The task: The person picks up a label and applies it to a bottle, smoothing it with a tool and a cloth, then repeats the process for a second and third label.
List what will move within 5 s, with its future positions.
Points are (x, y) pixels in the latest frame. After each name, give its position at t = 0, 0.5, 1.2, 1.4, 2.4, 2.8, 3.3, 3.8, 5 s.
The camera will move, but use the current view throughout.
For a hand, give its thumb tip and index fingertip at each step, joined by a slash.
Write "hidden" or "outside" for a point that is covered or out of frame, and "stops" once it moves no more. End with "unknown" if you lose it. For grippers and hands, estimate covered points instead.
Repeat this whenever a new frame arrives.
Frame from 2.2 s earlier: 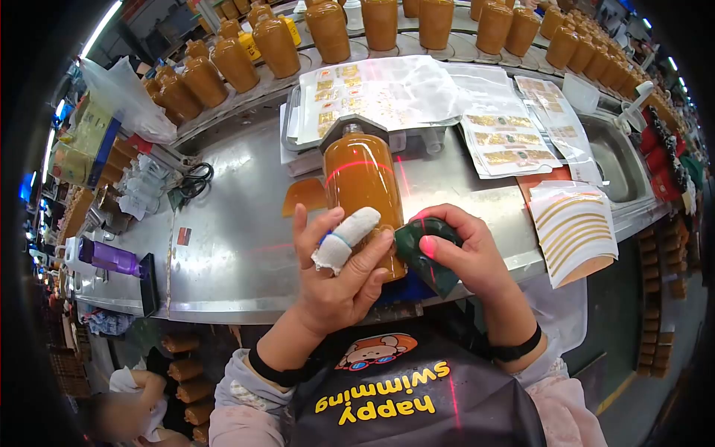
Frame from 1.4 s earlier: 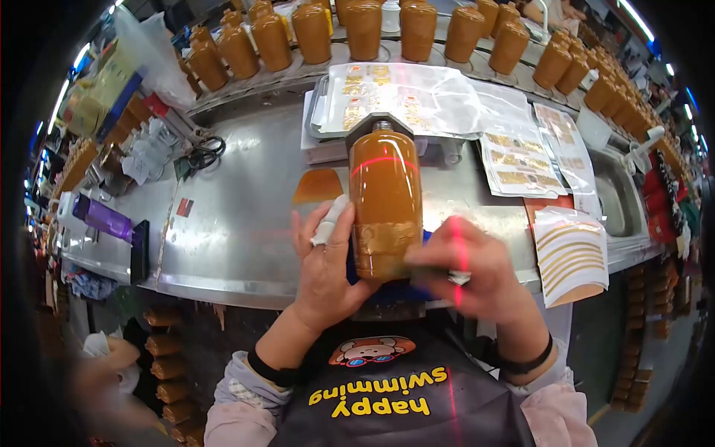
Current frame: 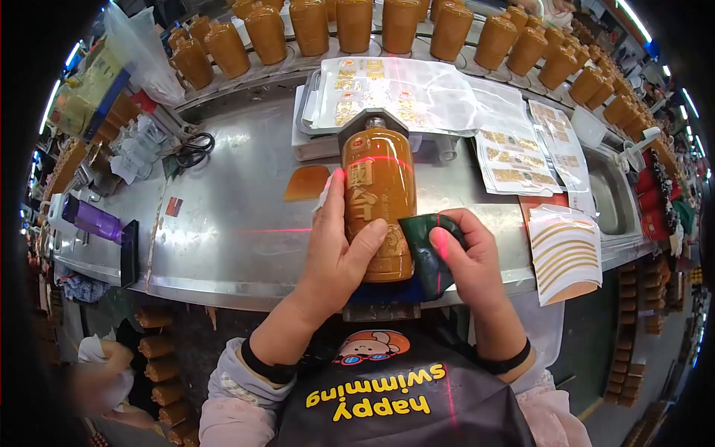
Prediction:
dark green scraper: (429, 253) (433, 196) (420, 198) (420, 191) (422, 254) (426, 252) (425, 252) (426, 252) (391, 256)
left hand: (377, 225)/(340, 176) (354, 227)/(338, 180) (355, 228)/(339, 180) (378, 239)/(339, 175) (377, 284)/(338, 201) (380, 236)/(337, 174) (385, 234)/(346, 173) (391, 234)/(344, 167) (384, 280)/(335, 198)
right hand: (431, 233)/(429, 225) (419, 197)/(411, 188) (399, 198)/(390, 189) (405, 182)/(400, 173) (414, 262)/(417, 246) (436, 226)/(429, 224) (433, 227)/(427, 225) (434, 228)/(428, 226) (405, 277)/(393, 258)

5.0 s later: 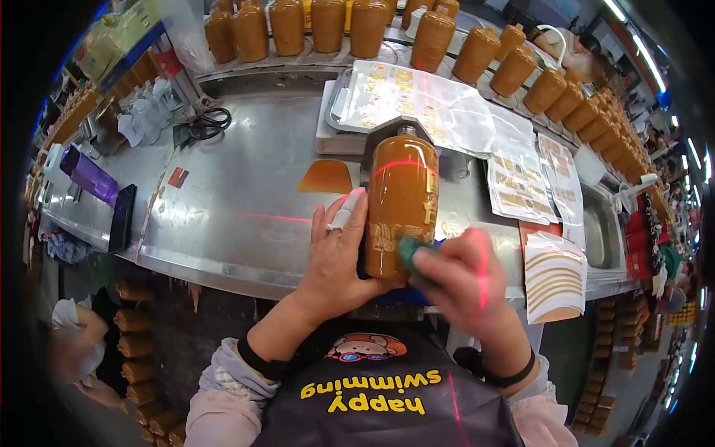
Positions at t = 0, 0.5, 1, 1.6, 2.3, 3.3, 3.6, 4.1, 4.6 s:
dark green scraper: (414, 257) (418, 288) (405, 278) (443, 253) (450, 253) (461, 259) (463, 260) (465, 260) hidden
left hand: (395, 281)/(364, 195) (369, 220)/(362, 192) (359, 227)/(357, 193) (357, 227)/(353, 196) (348, 213)/(359, 192) (355, 201)/(366, 189) (358, 203)/(369, 188) (367, 197)/(376, 187) (363, 203)/(371, 191)
right hand: (422, 280)/(420, 259) (419, 283)/(424, 260) (410, 273)/(414, 258) (455, 230)/(447, 229) (464, 230)/(456, 229) (475, 238)/(466, 237) stops

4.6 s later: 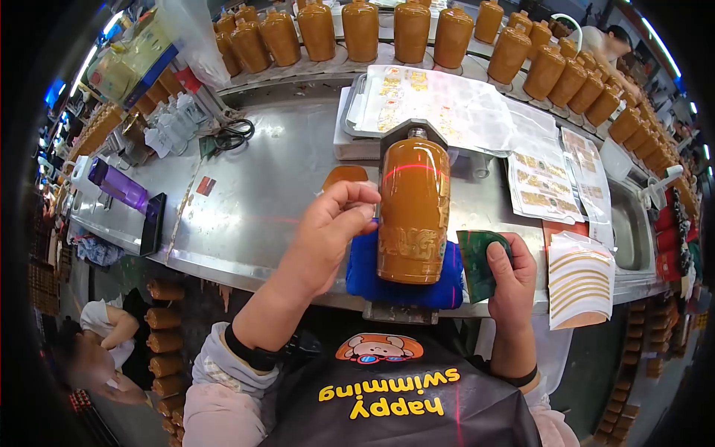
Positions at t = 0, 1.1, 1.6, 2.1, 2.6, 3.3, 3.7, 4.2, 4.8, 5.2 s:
dark green scraper: hidden (480, 265) (482, 265) (482, 263) (457, 249) (442, 254) (438, 250) (433, 245) (443, 252) (453, 247)
left hand: (370, 209)/(379, 198) (374, 233)/(371, 224) (369, 231)/(367, 234) (376, 237)/(373, 230) (396, 238)/(376, 203) (377, 235)/(370, 207) (377, 235)/(370, 207) (375, 232)/(368, 206) (376, 235)/(366, 207) (409, 284)/(395, 233)

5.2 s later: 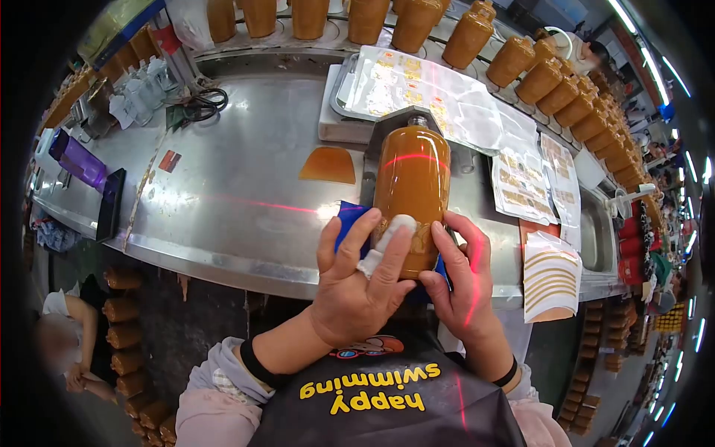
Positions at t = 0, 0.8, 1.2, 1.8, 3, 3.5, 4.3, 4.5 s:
dark green scraper: (456, 245) (413, 297) (416, 299) (447, 261) (446, 269) (471, 272) (460, 262) (462, 267)
left hand: (412, 282)/(403, 229) (395, 273)/(373, 203) (403, 281)/(377, 198) (406, 281)/(382, 204) (391, 249)/(372, 193) (411, 287)/(377, 197) stops
right hand: (419, 274)/(437, 225) (432, 298)/(418, 273) (425, 296)/(416, 271) (452, 246)/(454, 241) (459, 257)/(457, 250) (477, 256)/(472, 249) (467, 247)/(462, 236) (465, 254)/(460, 242)

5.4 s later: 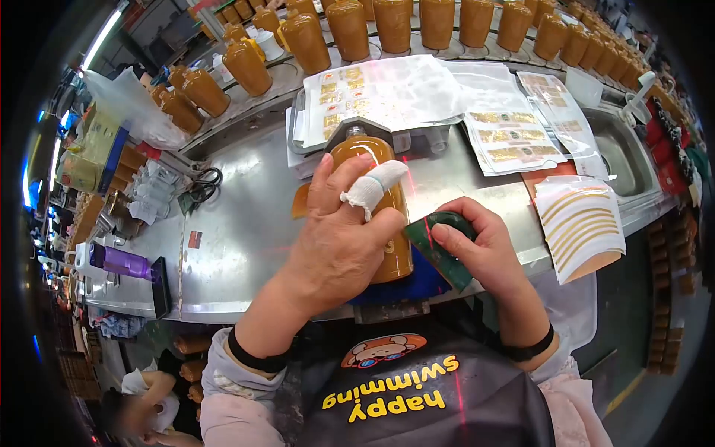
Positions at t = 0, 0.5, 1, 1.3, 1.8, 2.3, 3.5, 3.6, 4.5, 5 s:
dark green scraper: (440, 247) (427, 248) (402, 211) (390, 212) (380, 205) hidden hidden hidden hidden hidden
gold label strip with green emblem: (392, 242) (384, 239) (359, 245) (350, 246) (337, 253) (485, 94) (607, 173) (602, 168) (525, 116) (439, 110)
left hand: (369, 231)/(389, 228) (371, 233)/(381, 223) (356, 272)/(343, 221) (368, 278)/(333, 215) (387, 277)/(322, 207) (395, 278)/(328, 204) (382, 261)/(325, 210) (385, 265)/(324, 209) (394, 272)/(344, 204) (386, 277)/(326, 208)
right hand: (432, 232)/(433, 221) (421, 232)/(419, 220) (382, 250)/(386, 234) (370, 256)/(379, 248) (368, 249)/(378, 240) (521, 53)/(529, 60) (621, 165)/(622, 165) (603, 129)/(602, 129) (533, 107)/(538, 102) (465, 76)/(477, 73)

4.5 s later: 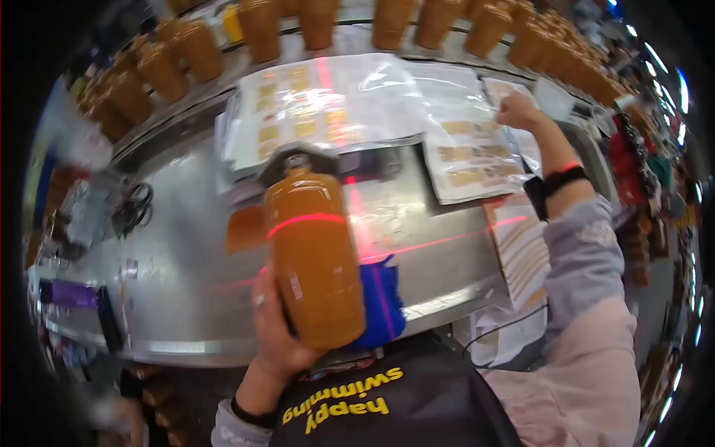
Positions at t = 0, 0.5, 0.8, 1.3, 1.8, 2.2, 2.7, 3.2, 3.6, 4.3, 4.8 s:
dark green scraper: hidden hidden (514, 185) (405, 254) (357, 282) (384, 270) (282, 309) (351, 310) (403, 307) (403, 285) (406, 284)
gold label strip with green emblem: (488, 127) (413, 156) (345, 273) (284, 389) (260, 353) (269, 352) (275, 374) (295, 381) (327, 353) (327, 311) (325, 309)
left hand: (347, 329)/(286, 255) (339, 333)/(266, 269) (334, 338)/(274, 274) (273, 358)/(221, 257) (242, 361)/(241, 355) (258, 353)/(258, 348) (269, 366)/(276, 357) (312, 363)/(336, 326) (319, 358)/(322, 333) (296, 314)/(289, 318) (293, 313)/(285, 318)
right hand: (499, 120)/(505, 114) (458, 119)/(474, 114) (413, 219)/(461, 207) (325, 382)/(331, 385) (362, 262)/(361, 218) (373, 260)/(374, 233) (306, 311)/(283, 306) (369, 318)/(323, 285) (379, 342)/(388, 326) (372, 293)/(385, 294) (375, 293)/(388, 292)

